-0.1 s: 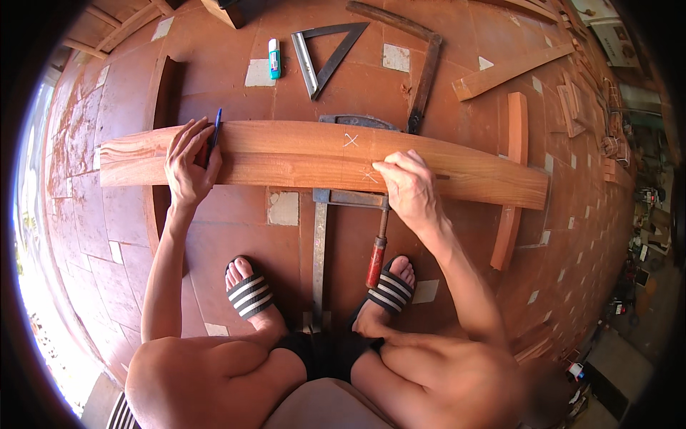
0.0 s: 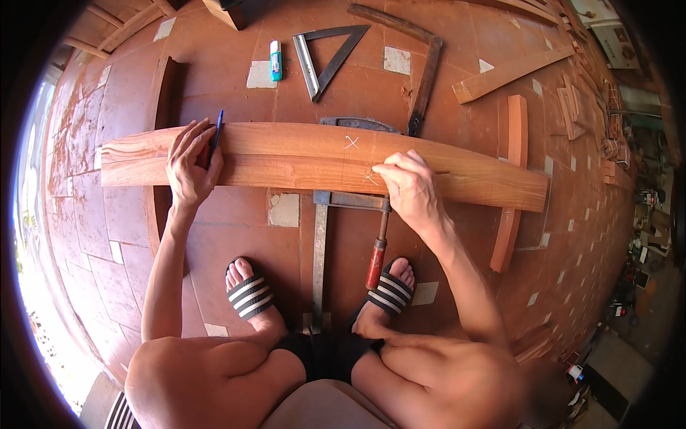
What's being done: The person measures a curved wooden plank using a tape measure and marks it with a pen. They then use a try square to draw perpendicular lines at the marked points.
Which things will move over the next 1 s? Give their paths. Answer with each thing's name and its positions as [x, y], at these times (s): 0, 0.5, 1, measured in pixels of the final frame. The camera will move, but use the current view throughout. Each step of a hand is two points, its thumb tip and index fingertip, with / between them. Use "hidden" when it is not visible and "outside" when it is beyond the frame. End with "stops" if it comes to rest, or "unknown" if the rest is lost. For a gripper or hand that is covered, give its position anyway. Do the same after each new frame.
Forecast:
right hand: [385, 172]/[377, 165] [387, 179]/[378, 173] [385, 191]/[377, 184]

